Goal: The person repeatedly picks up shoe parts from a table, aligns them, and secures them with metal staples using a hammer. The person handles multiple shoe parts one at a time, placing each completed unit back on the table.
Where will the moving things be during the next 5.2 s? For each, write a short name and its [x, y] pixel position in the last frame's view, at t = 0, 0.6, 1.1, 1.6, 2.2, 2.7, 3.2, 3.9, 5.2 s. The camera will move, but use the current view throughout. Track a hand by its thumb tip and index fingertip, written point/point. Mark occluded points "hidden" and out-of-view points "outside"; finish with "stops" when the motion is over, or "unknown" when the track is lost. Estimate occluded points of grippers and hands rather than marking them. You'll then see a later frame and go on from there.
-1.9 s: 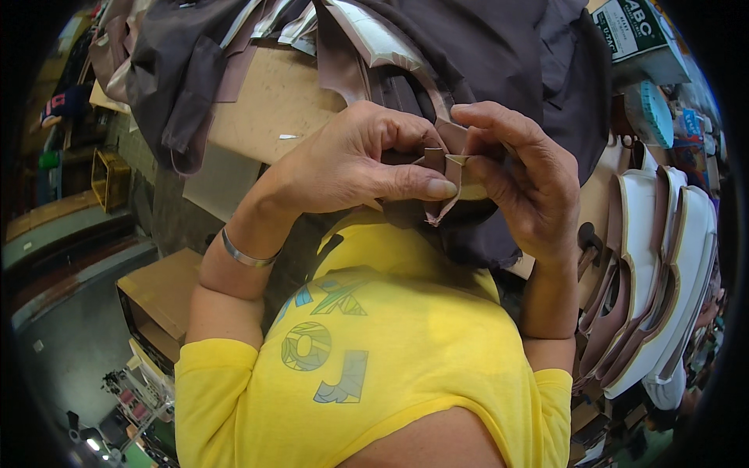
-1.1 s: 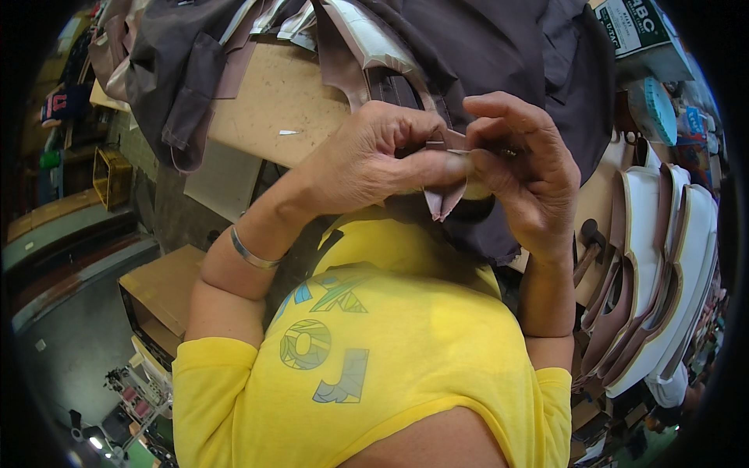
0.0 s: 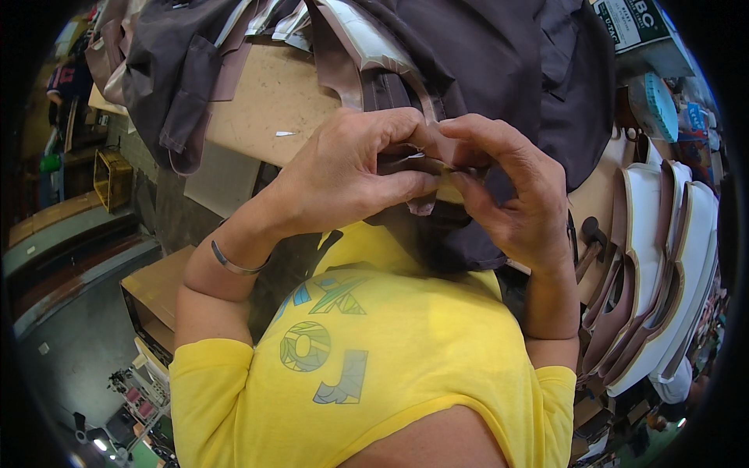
dark fabric piece with pink leather trim: [439, 94] [443, 97] [446, 91] [451, 94] [447, 105] [444, 115] [437, 114] [435, 114] [444, 95]
left hand: [436, 182]/[436, 162] [431, 178]/[432, 158] [429, 166]/[437, 151] [421, 179]/[431, 172] [414, 188]/[423, 174] [402, 196]/[430, 193] [409, 197]/[412, 176] [425, 207]/[425, 205] [328, 12]/outside
right hand: [460, 174]/[452, 126] [458, 174]/[442, 115] [460, 165]/[431, 111] [468, 163]/[442, 127] [451, 183]/[450, 171] [446, 193]/[450, 182] [457, 194]/[464, 182] [453, 200]/[459, 190] [407, 282]/[412, 270]

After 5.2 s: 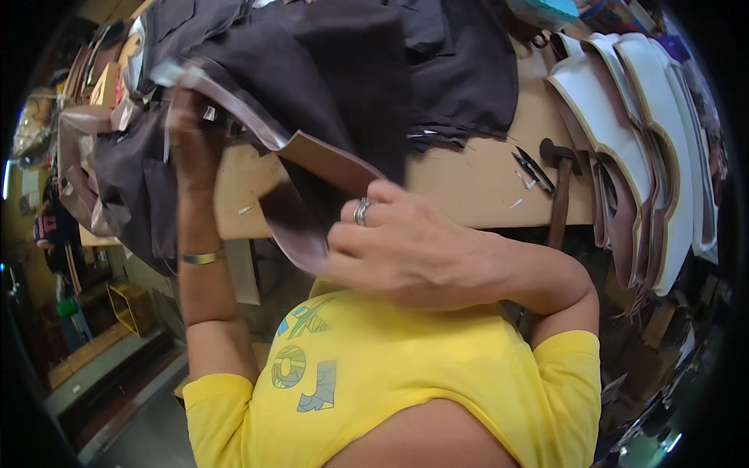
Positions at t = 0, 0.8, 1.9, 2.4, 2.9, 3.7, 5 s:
dark fabric piece with pink leather trim: [316, 117] [420, 76] [419, 80] [416, 81] [414, 71] outside hidden
dark fabric piece with pink leather trim: [462, 82] [462, 82] [462, 82] [462, 82] [462, 82] [462, 82] [351, 90]
hammer with wooden handle: [562, 187] [562, 187] [506, 184] [505, 182] [557, 176] [557, 164] [557, 164]
left hand: [220, 100]/[211, 72] [452, 150]/[476, 122] [463, 145]/[476, 133] [462, 148]/[475, 132] [510, 84]/[490, 76] outside [365, 139]/[357, 113]
right hand: [357, 278]/[354, 265] [541, 195]/[549, 174] [497, 212]/[503, 177] [504, 206]/[512, 177] [559, 170]/[559, 161] [672, 100]/[666, 55] [395, 102]/[354, 58]

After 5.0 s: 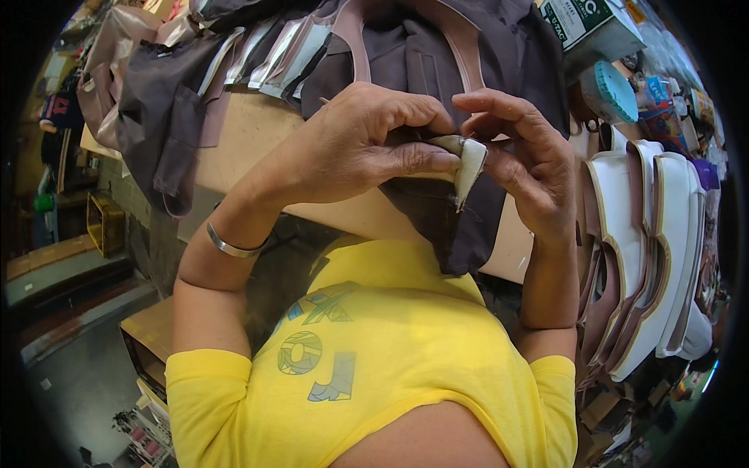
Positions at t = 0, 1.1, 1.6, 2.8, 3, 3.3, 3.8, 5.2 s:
dark fabric piece with pink leather trim: [433, 117] [463, 170] [461, 180] [454, 124] [452, 119] [451, 120] [446, 118] [438, 117]
black thread snips: [545, 232] [545, 232] [532, 232] [521, 210] [523, 208] [520, 204] [523, 207] [524, 210]
left hand: [442, 174]/[441, 146] [476, 165]/[502, 139] [468, 164]/[494, 163] [486, 198]/[501, 172] [490, 198]/[506, 164] [490, 201]/[507, 159] [496, 206]/[514, 149] [497, 203]/[507, 149]
right hand: [480, 153]/[470, 102] [536, 238]/[540, 221] [534, 241]/[540, 220] [501, 212]/[515, 196] [503, 209]/[513, 195] [505, 209]/[509, 196] [507, 209]/[513, 200] [505, 213]/[517, 197]

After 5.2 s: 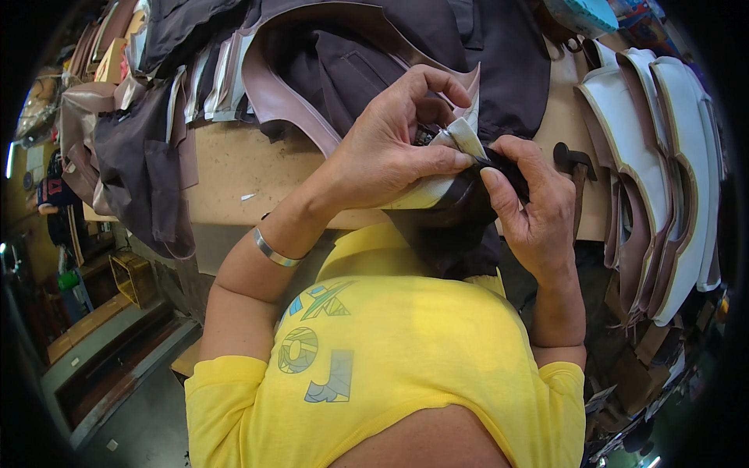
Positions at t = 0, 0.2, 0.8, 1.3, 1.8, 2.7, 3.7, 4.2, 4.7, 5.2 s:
dark fabric piece with pink leather trim: [374, 88] [375, 89] [375, 90] [381, 90] [384, 94] [393, 98] [394, 101] [409, 94] [406, 99] [407, 101]
black thread snips: [501, 166] [499, 165] [523, 165] [507, 173] hidden hidden hidden hidden hidden hidden
left hand: [471, 164]/[465, 97] [473, 170]/[469, 103] [470, 164]/[461, 102] [475, 172]/[470, 109] [480, 179]/[475, 117] [476, 189]/[478, 128] [478, 193]/[480, 126] [470, 176]/[473, 153] [469, 178]/[473, 159] [470, 177]/[473, 165]
right hand: [486, 173]/[497, 150] [485, 168]/[494, 148] [507, 168]/[505, 154] [491, 175]/[500, 156] [487, 168]/[489, 155] [486, 167]/[483, 156] [504, 162]/[492, 154] [500, 183]/[496, 165] [494, 175]/[489, 167] [493, 171]/[489, 164]

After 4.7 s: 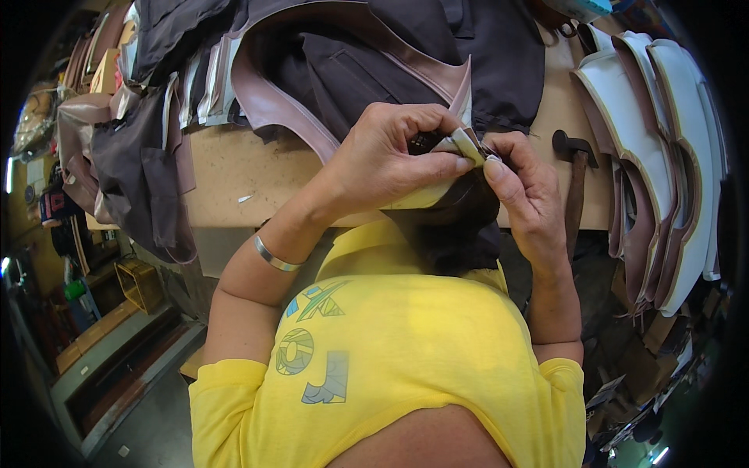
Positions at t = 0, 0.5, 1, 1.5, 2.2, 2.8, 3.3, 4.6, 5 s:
dark fabric piece with pink leather trim: [392, 91] [394, 94] [392, 93] [397, 96] [353, 89] [306, 145] [309, 135] [338, 140] [352, 140]
left hand: [461, 170]/[465, 150] [463, 168]/[466, 156] [467, 169]/[469, 154] [469, 176]/[471, 162] [380, 178]/[381, 130] [322, 192]/[328, 165] [349, 209]/[334, 161] [328, 193]/[335, 148] [362, 204]/[371, 154]
right hand: [488, 165]/[483, 157] [487, 161]/[483, 154] [488, 160]/[484, 151] [491, 156]/[486, 150] [437, 129]/[410, 79] [354, 150]/[292, 122] [351, 139]/[289, 114] [434, 137]/[429, 69] [388, 147]/[392, 90]

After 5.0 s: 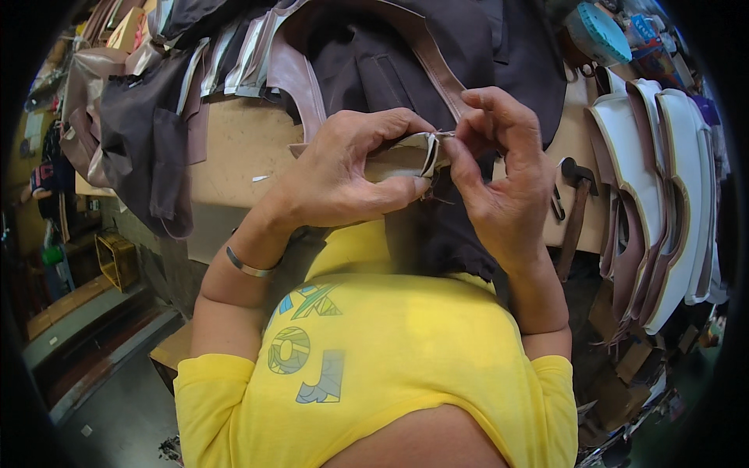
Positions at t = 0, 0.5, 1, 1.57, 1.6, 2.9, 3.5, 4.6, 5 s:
dark fabric piece with pink leather trim: [421, 129] [425, 129] [439, 137] [433, 139] [432, 136] [417, 126] [416, 130] [417, 140] [418, 140]
small white tape strip: hidden hidden hidden [517, 162] [510, 153] [469, 55] [455, 76] [446, 89] [442, 95]
left hand: [422, 190]/[429, 147] [423, 175]/[424, 133] [421, 176]/[414, 140] [431, 189]/[433, 147] [433, 187]/[434, 146] [422, 145]/[416, 129] [423, 139]/[408, 139] [416, 186]/[416, 148] [418, 177]/[416, 142]
right hand: [450, 142]/[474, 93] [544, 188]/[544, 177] [549, 184]/[538, 166] [524, 190]/[523, 173] [514, 190]/[516, 170] [449, 124]/[462, 77] [448, 120]/[438, 96] [444, 133]/[439, 115] [441, 138]/[435, 117]

